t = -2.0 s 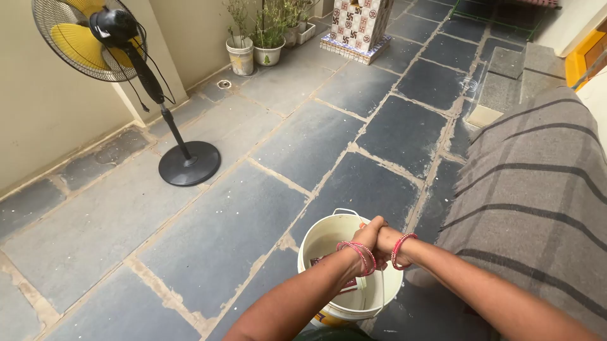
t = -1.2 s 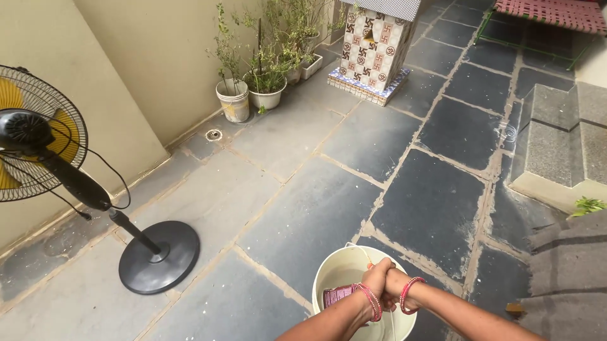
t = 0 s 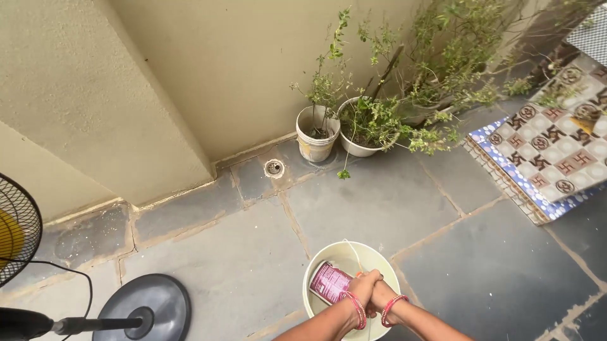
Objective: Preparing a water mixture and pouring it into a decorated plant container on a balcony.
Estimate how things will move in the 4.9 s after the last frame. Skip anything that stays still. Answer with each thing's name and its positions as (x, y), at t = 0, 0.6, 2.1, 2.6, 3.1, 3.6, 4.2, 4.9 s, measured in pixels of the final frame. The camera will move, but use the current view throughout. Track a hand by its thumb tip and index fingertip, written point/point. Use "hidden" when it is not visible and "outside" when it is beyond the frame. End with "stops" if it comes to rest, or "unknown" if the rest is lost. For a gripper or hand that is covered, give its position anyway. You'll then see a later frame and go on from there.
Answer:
large white plastic bucket: (350, 289) (339, 194) (334, 165) stops
small paint tub with maroon label: (331, 283) (329, 191) (334, 173) stops
left hand: (381, 274)/(379, 285) (352, 187)/(352, 195) (330, 165)/(322, 158) (336, 128)/(330, 105) (343, 104)/(338, 80) (347, 105)/(340, 80) (373, 95)/(360, 72) (353, 153)/(336, 137)
right hand: (361, 276)/(356, 288) (336, 188)/(336, 197) (334, 166)/(334, 148) (354, 123)/(353, 95) (422, 75)/(421, 41) (420, 84)/(418, 48) (424, 75)/(420, 45) (374, 133)/(361, 115)

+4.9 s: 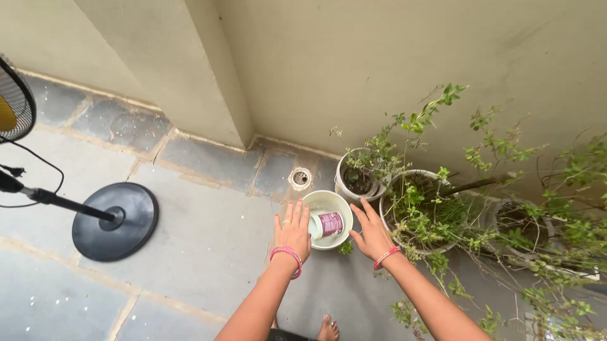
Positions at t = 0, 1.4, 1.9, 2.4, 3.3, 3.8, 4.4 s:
small paint tub with maroon label: (326, 224) (321, 237) (344, 226) (369, 189) (377, 132) (396, 151) (389, 144)
left hand: (307, 237)/(305, 207) (298, 251)/(298, 232) (317, 245)/(309, 224) (327, 207)/(324, 180) (352, 170)/(353, 153) (411, 172)/(387, 153) (410, 173)/(375, 161)
right hand: (351, 233)/(353, 205) (313, 246)/(308, 245) (346, 243)/(352, 239) (376, 216)/(385, 207) (404, 167)/(410, 148) (438, 112)/(419, 116) (441, 100)/(441, 106)

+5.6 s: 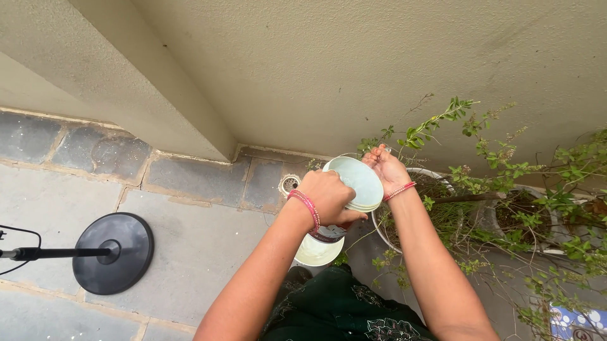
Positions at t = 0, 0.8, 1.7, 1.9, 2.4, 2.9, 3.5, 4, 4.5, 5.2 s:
small paint tub with maroon label: (348, 193) (311, 208) (322, 198) (299, 200) (273, 197) (270, 210) (236, 181) (260, 188) (245, 161) (281, 198)
left hand: (361, 220)/(335, 206) (328, 232)/(303, 225) (337, 228)/(310, 217) (314, 228)/(290, 218) (277, 224)/(262, 211) (289, 224)/(279, 200) (240, 204)/(226, 189) (274, 200)/(263, 179) (252, 183)/(236, 165) (298, 211)/(291, 188)
right hand: (379, 144)/(378, 146) (381, 138)/(372, 134) (378, 139)/(377, 142) (386, 139)/(372, 136) (377, 157)/(375, 150) (339, 166)/(327, 169) (364, 131)/(352, 129) (320, 145)/(309, 148) (360, 136)/(350, 131) (335, 162)/(323, 161)

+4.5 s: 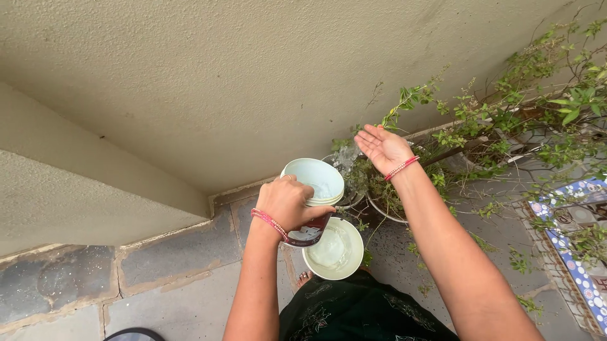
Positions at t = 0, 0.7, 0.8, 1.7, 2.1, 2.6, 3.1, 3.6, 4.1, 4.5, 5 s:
small paint tub with maroon label: (311, 197) (359, 214) (364, 215) (386, 189) (386, 185) (381, 197) (391, 184) (362, 158) (393, 158) (416, 169) (417, 158)
left hand: (333, 213)/(302, 206) (386, 217)/(360, 201) (393, 215)/(367, 199) (414, 183)/(384, 178) (415, 194)/(384, 190) (408, 198)/(376, 194) (417, 199)/(387, 190) (379, 186)/(365, 180) (341, 180)/(334, 167) (356, 175)/(361, 168) (363, 160)/(365, 162)
right hand: (379, 128)/(365, 128) (374, 160)/(358, 165) (378, 159)/(361, 166) (381, 134)/(366, 144) (384, 128)/(387, 137) (384, 121)/(374, 130) (377, 144)/(376, 148) (386, 183)/(382, 172) (398, 170)/(395, 150) (415, 191)/(389, 179) (414, 176)/(393, 174)

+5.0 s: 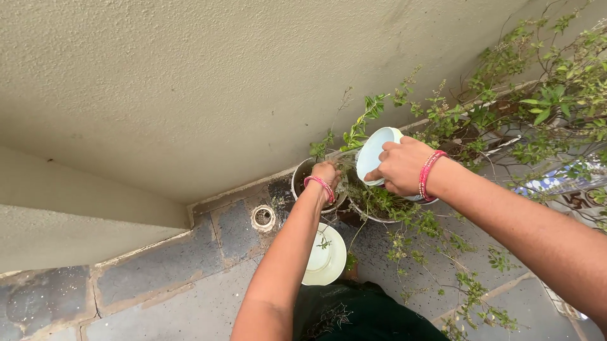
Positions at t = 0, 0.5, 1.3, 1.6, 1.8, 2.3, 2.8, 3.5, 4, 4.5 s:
small paint tub with maroon label: (391, 165) (405, 154) (398, 160) (402, 176) (407, 181) (416, 180) (384, 187) (482, 172) (505, 143) (511, 134)
left hand: (337, 161)/(338, 162) (325, 160)/(323, 152) (315, 164)/(317, 155) (300, 176)/(303, 170) (300, 178)/(304, 169) (296, 185)/(300, 177) (291, 190)/(295, 182) (467, 169)/(447, 145) (474, 150)/(461, 136) (444, 164)/(434, 150)
right hand: (389, 184)/(367, 182) (403, 172)/(382, 166) (401, 174)/(377, 162) (393, 184)/(370, 173) (393, 192)/(378, 183) (413, 188)/(393, 177) (393, 193)/(374, 174) (534, 138)/(492, 141) (550, 110)/(510, 112) (573, 109)/(522, 103)

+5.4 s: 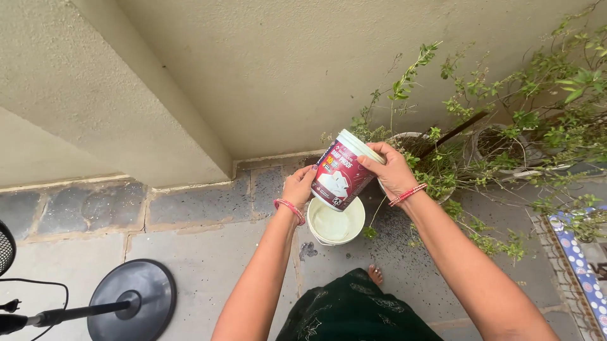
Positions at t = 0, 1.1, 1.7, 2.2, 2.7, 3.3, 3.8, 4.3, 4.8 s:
small paint tub with maroon label: (346, 170) (346, 230) (344, 235) (351, 220) (378, 187) (547, 124) (514, 117) (519, 89) (544, 103)
left hand: (315, 168)/(319, 167) (334, 253)/(324, 236) (333, 248)/(319, 233) (335, 256)/(321, 238) (339, 256)/(322, 245) (416, 175)/(413, 166) (499, 151)/(469, 93) (523, 94)/(479, 80) (576, 101)/(545, 79)
right hand: (363, 156)/(365, 148) (359, 228)/(356, 215) (349, 231)/(356, 227) (352, 232)/(355, 229) (399, 183)/(397, 182) (548, 132)/(559, 121) (536, 124)/(542, 112) (542, 97)/(542, 87) (524, 80)/(514, 90)

